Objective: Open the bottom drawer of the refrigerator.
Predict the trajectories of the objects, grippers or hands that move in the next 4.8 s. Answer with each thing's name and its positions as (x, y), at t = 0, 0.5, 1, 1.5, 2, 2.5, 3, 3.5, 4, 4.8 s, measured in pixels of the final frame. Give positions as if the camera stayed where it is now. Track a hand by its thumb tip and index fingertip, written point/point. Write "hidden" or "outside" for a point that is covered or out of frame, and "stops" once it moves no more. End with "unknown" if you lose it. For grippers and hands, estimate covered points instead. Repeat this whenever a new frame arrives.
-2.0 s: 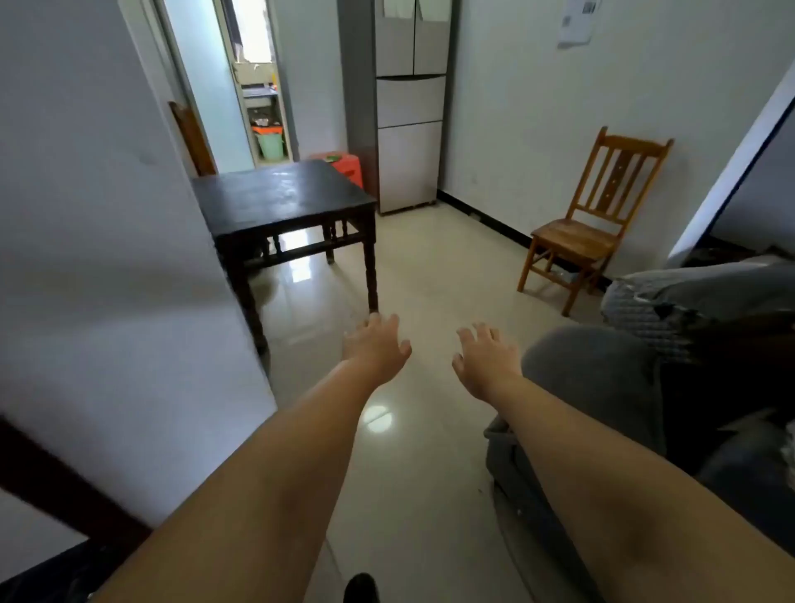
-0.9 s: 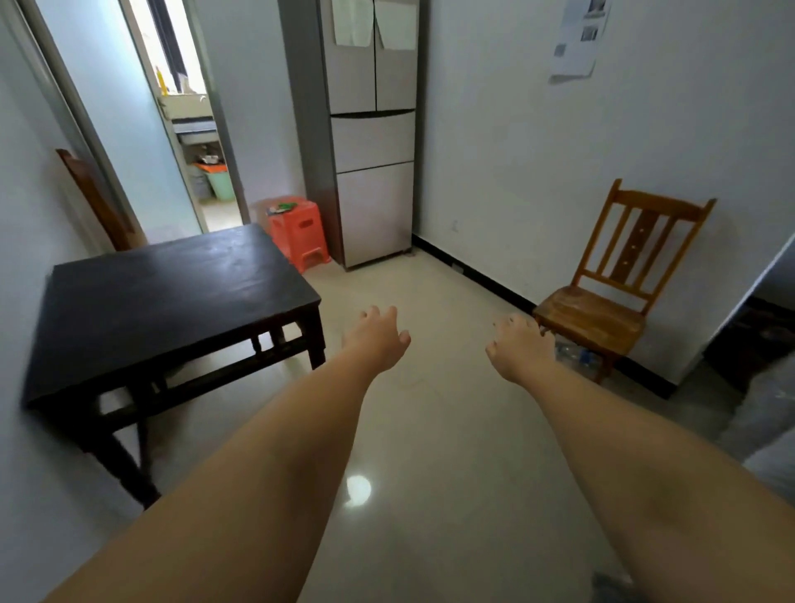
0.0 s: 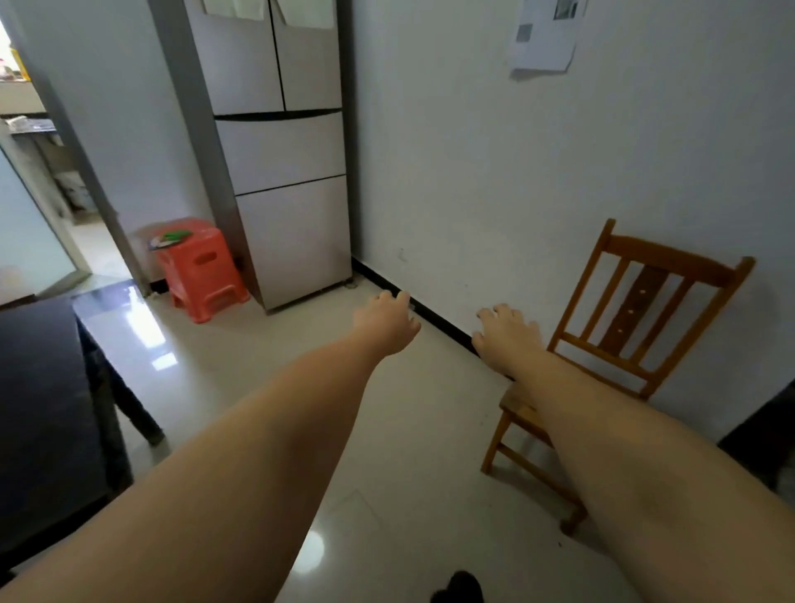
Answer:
refrigerator middle compartment door: (284, 152) (284, 152) (284, 152) (284, 152) (284, 152) (292, 159) (299, 168) (326, 179) (371, 188) (393, 194)
left hand: (415, 316)/(401, 303) (389, 239)/(376, 234) (336, 184)/(327, 180) (300, 161)/(291, 157) (261, 143)/(245, 142) (236, 133)/(219, 135) (252, 133)/(245, 136) (307, 126)/(307, 125) (366, 129)/(369, 118) (366, 128)/(363, 125)
right hand: (477, 329)/(481, 315) (436, 235)/(436, 230) (378, 181)/(378, 176) (335, 154)/(335, 152) (287, 135)/(287, 132) (267, 132)/(267, 125) (290, 136)/(283, 124) (316, 118)/(317, 117) (374, 131)/(381, 124) (379, 113)/(378, 109)

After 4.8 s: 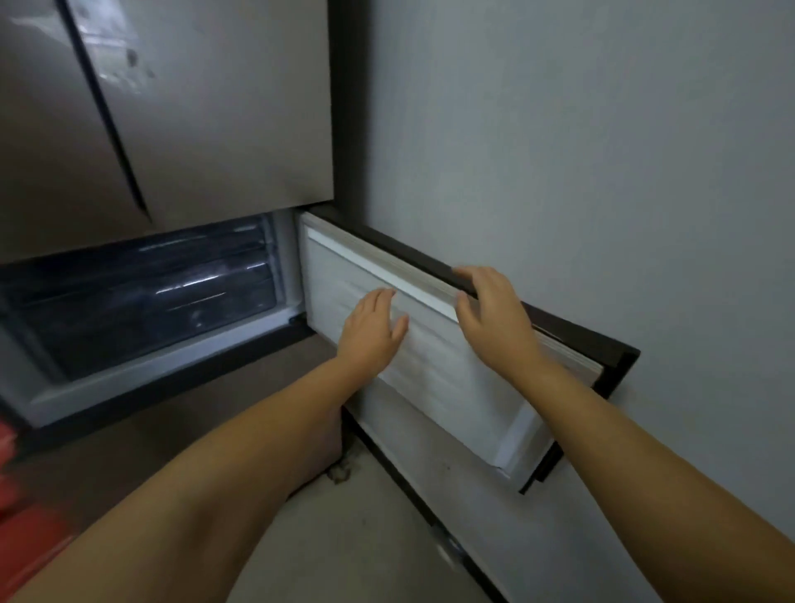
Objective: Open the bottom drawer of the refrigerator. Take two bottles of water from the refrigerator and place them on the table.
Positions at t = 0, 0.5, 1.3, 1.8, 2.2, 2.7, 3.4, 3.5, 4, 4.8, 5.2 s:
refrigerator middle compartment door: (429, 348) (426, 314) stops
clear plastic refrigerator drawer: (161, 311) (161, 311) (179, 318) (203, 359) (205, 365) (200, 374) stops
water bottle with red-and-white label: hidden hidden (128, 375) (128, 375) (128, 375) (128, 375) (131, 376) (130, 363) (188, 288) (391, 495) (487, 544)
water bottle with red-and-white label: hidden hidden (240, 338) (240, 338) (240, 338) (240, 338) (254, 342) (248, 335) (292, 291) (466, 548) outside
left hand: (406, 313)/(394, 289) (122, 337)/(132, 333) (95, 331)/(100, 320) (129, 417)/(133, 405) (147, 417)/(164, 405) (153, 341)/(156, 344) (163, 382)/(164, 367) (164, 365)/(166, 350) (223, 285)/(230, 284) (406, 515)/(397, 483) (492, 577)/(505, 528)
right hand: (461, 294)/(455, 272) (239, 307)/(230, 306) (227, 297)/(218, 290) (277, 365)/(262, 356) (285, 361)/(271, 365) (247, 303)/(253, 310) (226, 330)/(258, 344) (233, 313)/(245, 328) (277, 283)/(293, 279) (436, 528)/(469, 519) outside

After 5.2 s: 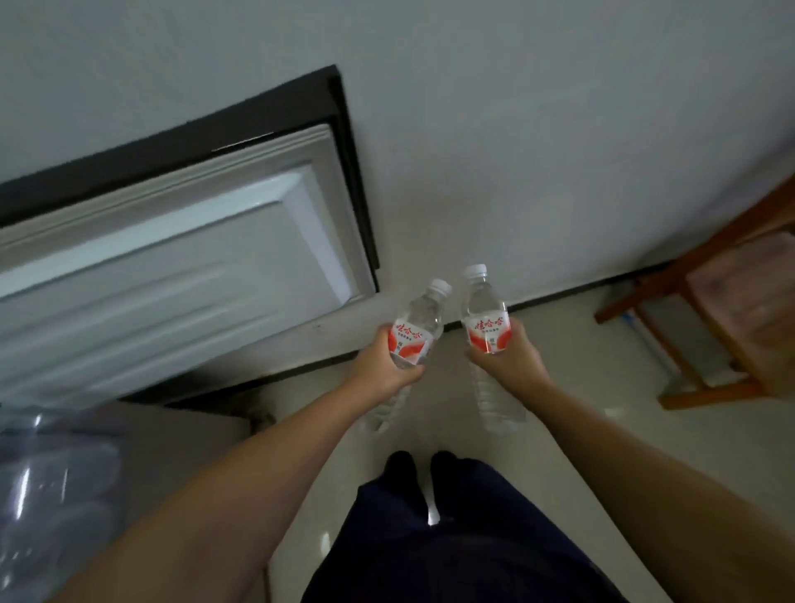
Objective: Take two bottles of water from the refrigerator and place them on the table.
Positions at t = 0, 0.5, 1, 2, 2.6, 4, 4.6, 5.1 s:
water bottle with red-and-white label: (404, 354) (614, 288) outside outside outside hidden hidden hidden
water bottle with red-and-white label: (492, 348) (708, 344) outside outside hidden hidden hidden hidden
left hand: (426, 367)/(399, 326) (616, 312)/(600, 274) outside outside outside unknown
right hand: (467, 350)/(492, 324) (666, 334)/(706, 323) outside outside outside unknown

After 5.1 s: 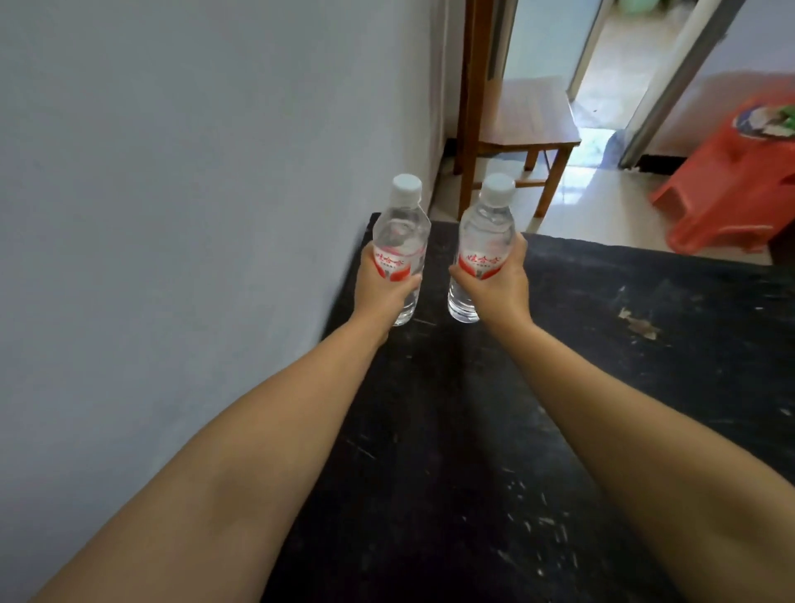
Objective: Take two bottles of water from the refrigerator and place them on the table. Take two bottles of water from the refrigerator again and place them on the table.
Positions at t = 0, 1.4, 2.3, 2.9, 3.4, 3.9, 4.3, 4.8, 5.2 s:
water bottle with red-and-white label: (397, 255) (354, 367) hidden hidden hidden hidden hidden hidden hidden
water bottle with red-and-white label: (481, 251) (466, 381) hidden hidden hidden hidden hidden hidden hidden
left hand: (422, 279)/(390, 245) outside outside unknown
right hand: (452, 268)/(500, 227) outside/(338, 589) outside unknown

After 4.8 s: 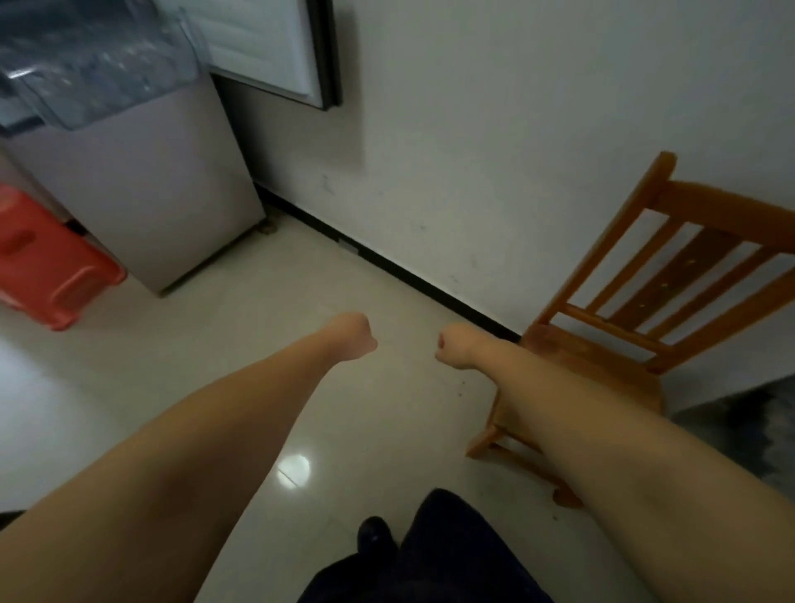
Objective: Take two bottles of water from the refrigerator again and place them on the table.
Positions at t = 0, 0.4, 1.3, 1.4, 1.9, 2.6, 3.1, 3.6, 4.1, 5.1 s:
water bottle with red-and-white label: hidden hidden hidden hidden (100, 40) (100, 40) (109, 44) (112, 40) (121, 58) (132, 5)
water bottle with red-and-white label: hidden hidden hidden hidden (119, 27) (119, 27) (125, 30) (133, 30) (144, 47) (168, 9)
left hand: (369, 338)/(362, 336) (303, 231)/(300, 236) (139, 70)/(135, 74) (130, 51)/(133, 60) (103, 7)/(107, 16) (132, 46)/(95, 19) (132, 39)/(99, 20) (120, 30)/(103, 24) (121, 24)/(86, 41) outside
right hand: (439, 350)/(451, 350) (364, 234)/(372, 237) (180, 78)/(186, 88) (167, 61)/(174, 72) outside/(128, 5) (113, 31)/(117, 26) (113, 32)/(123, 18) (126, 41)/(135, 44) (121, 28)/(141, 41) outside

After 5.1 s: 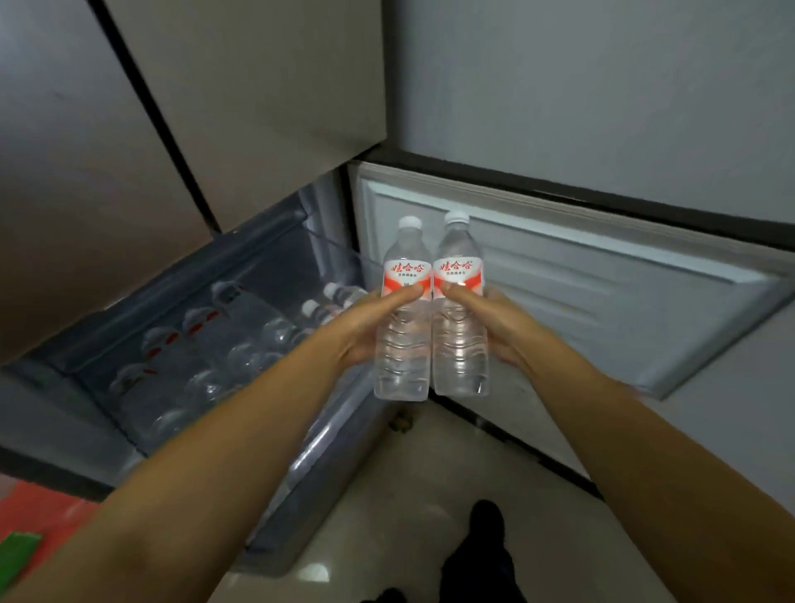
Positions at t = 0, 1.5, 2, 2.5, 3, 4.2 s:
water bottle with red-and-white label: (405, 311) outside hidden hidden hidden hidden
left hand: (427, 293)/(434, 293) outside unknown

